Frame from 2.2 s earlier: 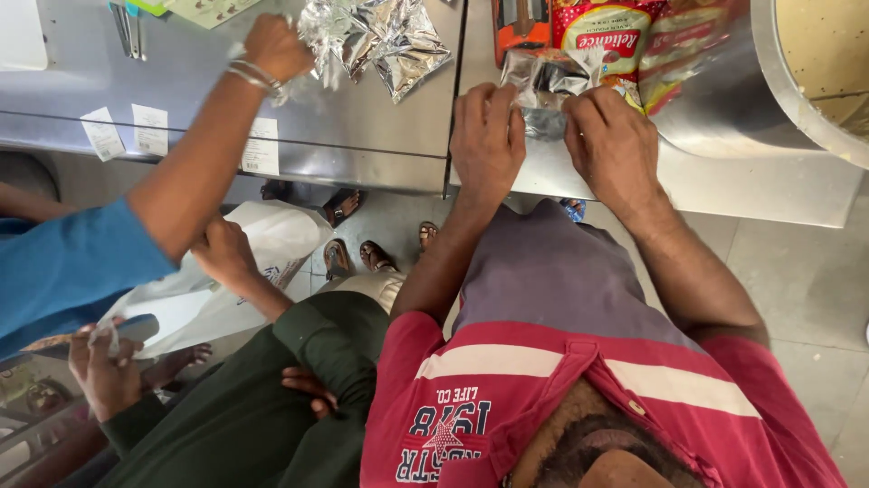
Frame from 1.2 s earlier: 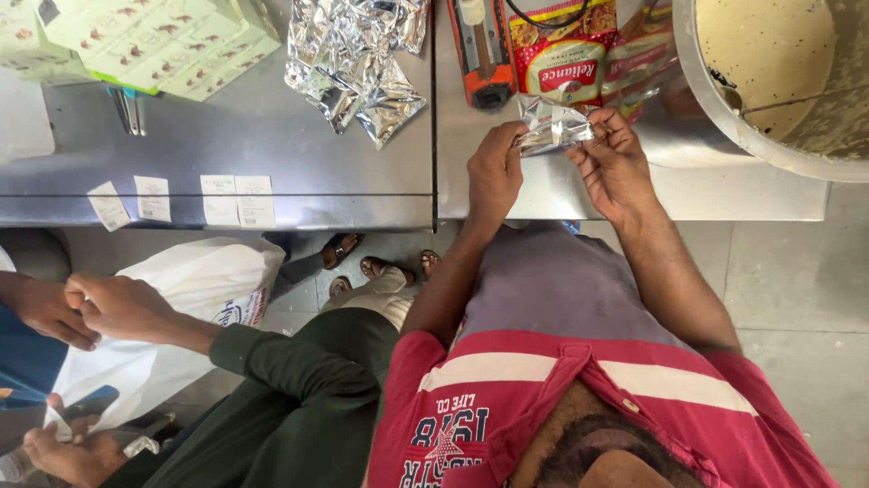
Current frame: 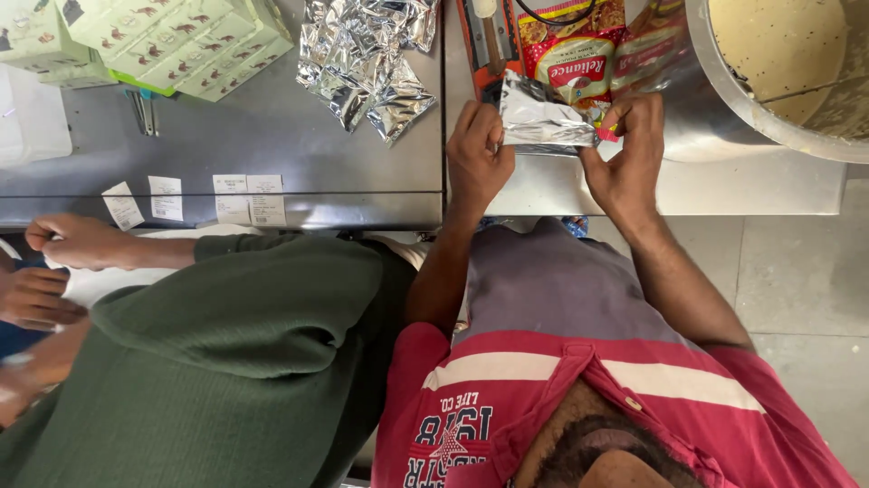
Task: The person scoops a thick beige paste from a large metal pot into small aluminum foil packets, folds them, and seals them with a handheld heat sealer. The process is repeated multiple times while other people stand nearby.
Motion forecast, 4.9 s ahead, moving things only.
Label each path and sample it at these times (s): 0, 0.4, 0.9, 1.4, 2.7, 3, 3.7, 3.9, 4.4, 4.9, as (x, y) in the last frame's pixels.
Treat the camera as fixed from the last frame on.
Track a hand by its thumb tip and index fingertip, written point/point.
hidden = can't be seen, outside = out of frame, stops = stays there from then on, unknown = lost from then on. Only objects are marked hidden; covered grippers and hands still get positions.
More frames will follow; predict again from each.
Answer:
silver foil pouch: (545, 115) (566, 100) (591, 97) (576, 116) (598, 101) (574, 96) outside outside outside outside
ladle with yellow handle: (812, 89) (812, 89) (812, 89) (812, 89) hidden hidden outside outside outside outside
left hand: (496, 136)/(490, 134) (532, 137)/(524, 146) (563, 172)/(546, 164) (556, 166)/(572, 134) (532, 135)/(566, 77) (515, 138)/(545, 78) (567, 62)/outside outside outside outside
right hand: (590, 136)/(613, 126) (613, 172)/(589, 142) (661, 141)/(608, 102) (589, 154)/(561, 139) unknown

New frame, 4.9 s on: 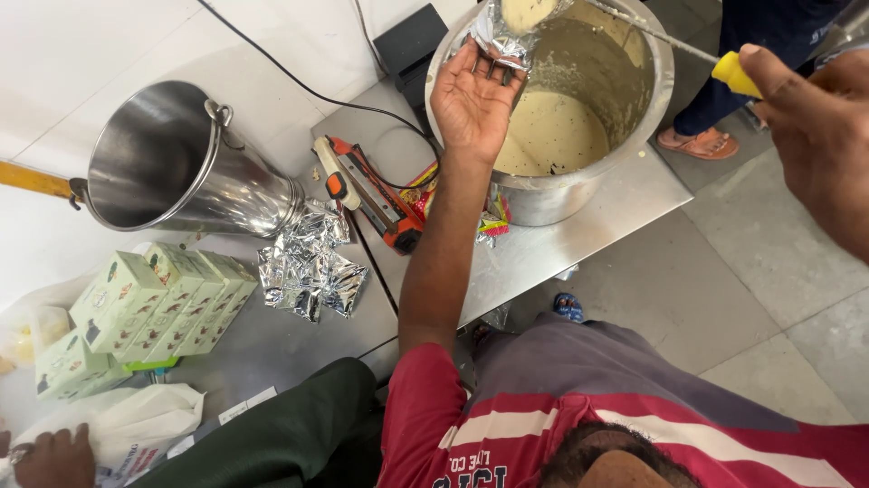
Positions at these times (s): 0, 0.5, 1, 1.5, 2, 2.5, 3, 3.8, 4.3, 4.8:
silver foil pouch: (504, 34) (500, 24) (503, 8) (477, 24) (409, 178) (411, 282) (427, 279) (429, 266) stops
ladle with yellow handle: (665, 37) (677, 11) (658, 38) (701, 25) (502, 170) stops
left hand: (460, 53)/(476, 34) (450, 47)/(471, 19) (451, 25)/outside (414, 59)/(441, 29) (351, 220)/(378, 176) (380, 320)/(390, 284) (414, 289)/(411, 275) (421, 285)/(410, 281) (404, 273)/(396, 266) (407, 270)/(398, 263)
right hand: (764, 101)/(755, 53) (807, 109)/(749, 45) (776, 126)/(718, 85) (779, 84)/(784, 46) (637, 130)/(635, 115) (439, 279)/(430, 278) (438, 271)/(436, 266) (433, 260)/(437, 259) (452, 249)/(461, 252) (455, 277)/(447, 273)

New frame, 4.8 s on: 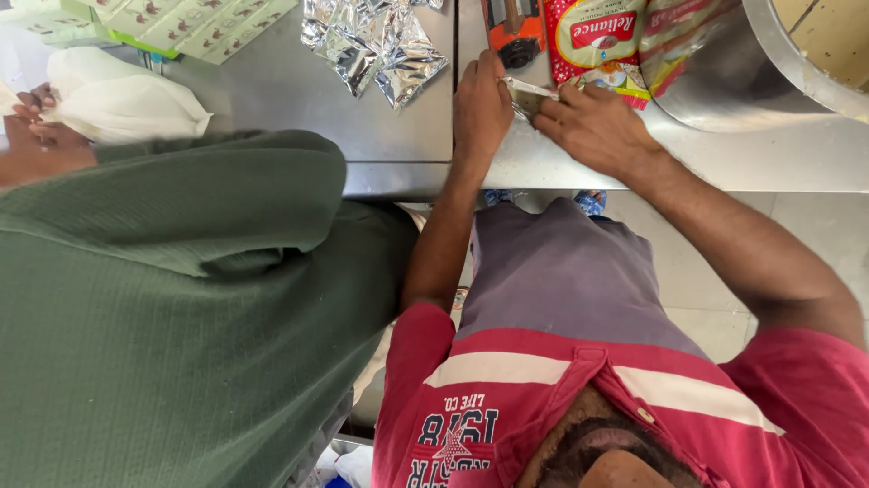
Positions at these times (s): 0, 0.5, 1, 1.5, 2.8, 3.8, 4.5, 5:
silver foil pouch: (528, 96) (518, 103) (512, 100) (537, 93) outside outside outside outside
left hand: (498, 81)/(497, 63) (494, 74)/(492, 64) (487, 76)/(490, 54) (498, 95)/(510, 93) outside outside outside outside
right hand: (559, 127)/(552, 117) (563, 129)/(549, 118) (558, 134)/(537, 126) (579, 104)/(570, 97) outside outside outside outside

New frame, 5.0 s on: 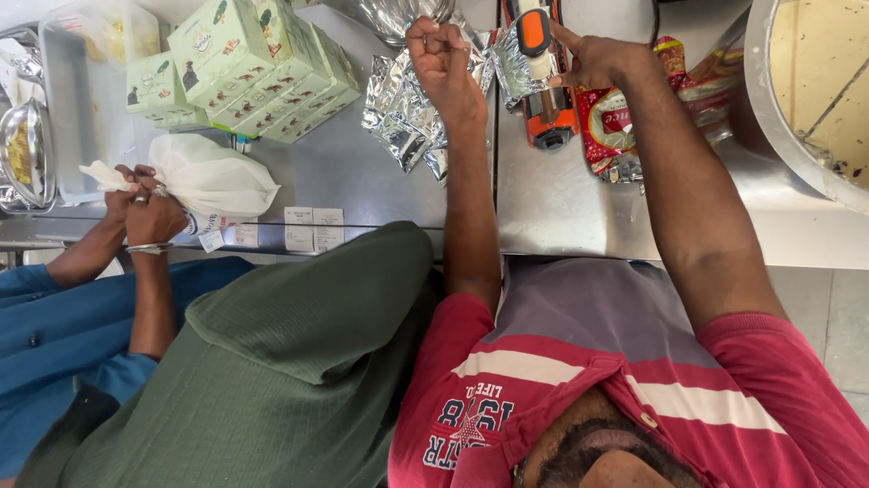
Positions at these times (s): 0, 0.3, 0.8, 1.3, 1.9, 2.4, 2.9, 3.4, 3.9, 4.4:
silver foil pouch: (513, 64) (514, 65) (513, 59) (512, 60) (509, 71) (509, 78) (513, 75) (528, 80) (508, 68) (520, 64)
orange heat sealer: (542, 62) (542, 62) (542, 62) (542, 62) (542, 62) (542, 62) (542, 62) (545, 55) (550, 74) (572, 66)
left hand: (468, 44)/(436, 27) (459, 48)/(447, 21) (466, 19)/(446, 8) (469, 25)/(430, 12) (482, 22)/(479, 4) (483, 25)/outside (492, 18)/outside outside (586, 28)/(558, 7) (586, 46)/(562, 17)
right hand: (552, 89)/(553, 16) (553, 90)/(553, 20) (553, 85)/(549, 14) (552, 84)/(549, 13) (550, 91)/(548, 23) (550, 94)/(548, 29) (554, 94)/(554, 28) (553, 89)/(557, 20) (583, 88)/(570, 74) (585, 81)/(566, 38)

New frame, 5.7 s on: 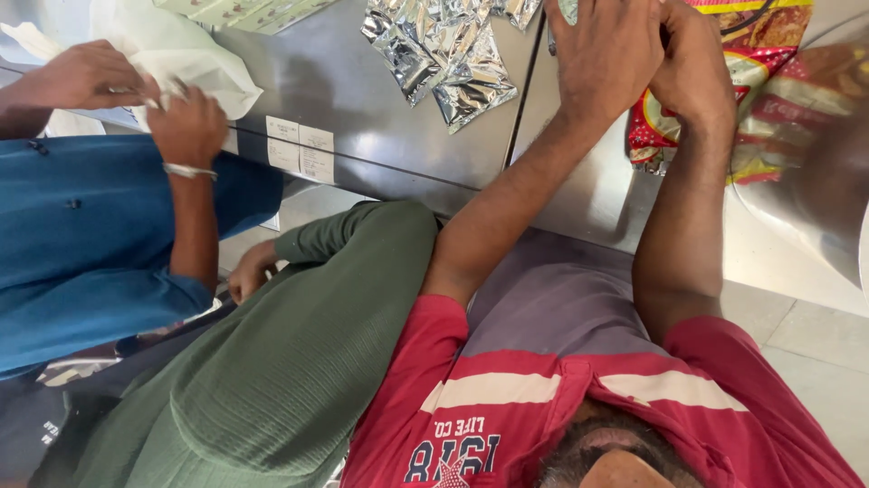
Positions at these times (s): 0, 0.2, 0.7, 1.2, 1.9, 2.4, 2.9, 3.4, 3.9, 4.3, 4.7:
silver foil pouch: (561, 19) (567, 14) outside outside (449, 60) hidden hidden hidden hidden hidden hidden
silver foil pouch: (654, 163) (654, 163) (654, 163) (649, 172) (641, 184) (653, 174) (637, 191) (641, 186) (610, 167) (603, 178) (592, 197)
orange heat sealer: hidden hidden (622, 11) (642, 24) (590, 85) stops
left hand: (649, 6)/outside (651, 8)/(640, 6) outside (599, 28)/outside (466, 93)/(440, 69) (602, 175)/(615, 163) (605, 224)/(604, 194) (593, 225)/(605, 192) (545, 196)/(548, 189) (549, 202)/(555, 188) (562, 207)/(567, 197)
right hand: (638, 18)/(641, 31) (639, 37)/(644, 29) (647, 15)/(653, 16) (615, 27)/(620, 33) (627, 210)/(653, 176) (610, 209)/(637, 182) (623, 219)/(647, 230) (608, 230)/(619, 222) (620, 233)/(632, 219) (632, 222)/(643, 212) (614, 213)/(617, 202)

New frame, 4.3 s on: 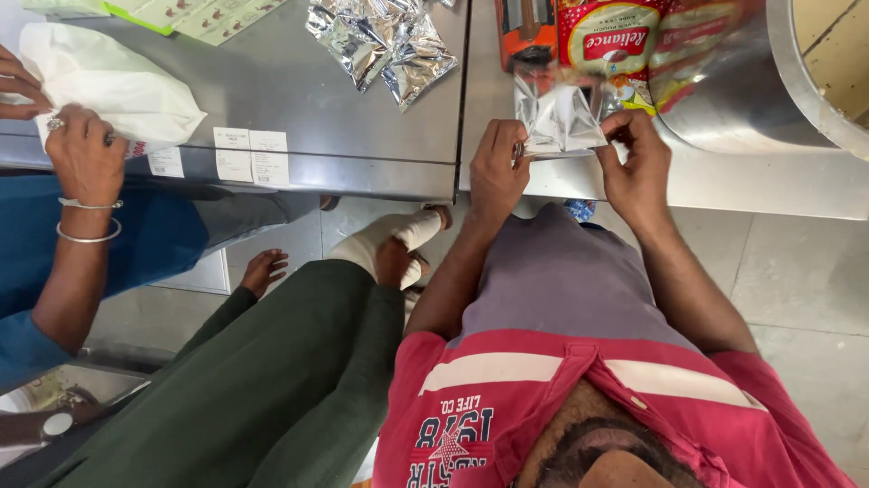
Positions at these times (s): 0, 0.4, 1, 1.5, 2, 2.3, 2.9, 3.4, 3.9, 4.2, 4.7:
silver foil pouch: (561, 114) (558, 140) (552, 140) (553, 129) (589, 131) (603, 113) (599, 122) (598, 112) (602, 122) (560, 97) (556, 83)
left hand: (519, 151)/(519, 132) (533, 153)/(534, 142) (536, 155)/(527, 149) (511, 144)/(499, 154) (558, 156)/(549, 161) (592, 172)/(575, 166) (582, 164)/(596, 134) (580, 149)/(585, 119) (573, 163)/(597, 125) (530, 114)/(549, 79) (502, 106)/(529, 57)
right hand: (599, 144)/(605, 128) (582, 147)/(581, 135) (567, 157)/(583, 139) (587, 156)/(618, 141) (659, 145)/(626, 123) (668, 138)/(628, 109) (601, 171)/(576, 137) (576, 157)/(580, 139) (579, 164)/(581, 143) (542, 150)/(561, 102) (743, 114)/(763, 54)

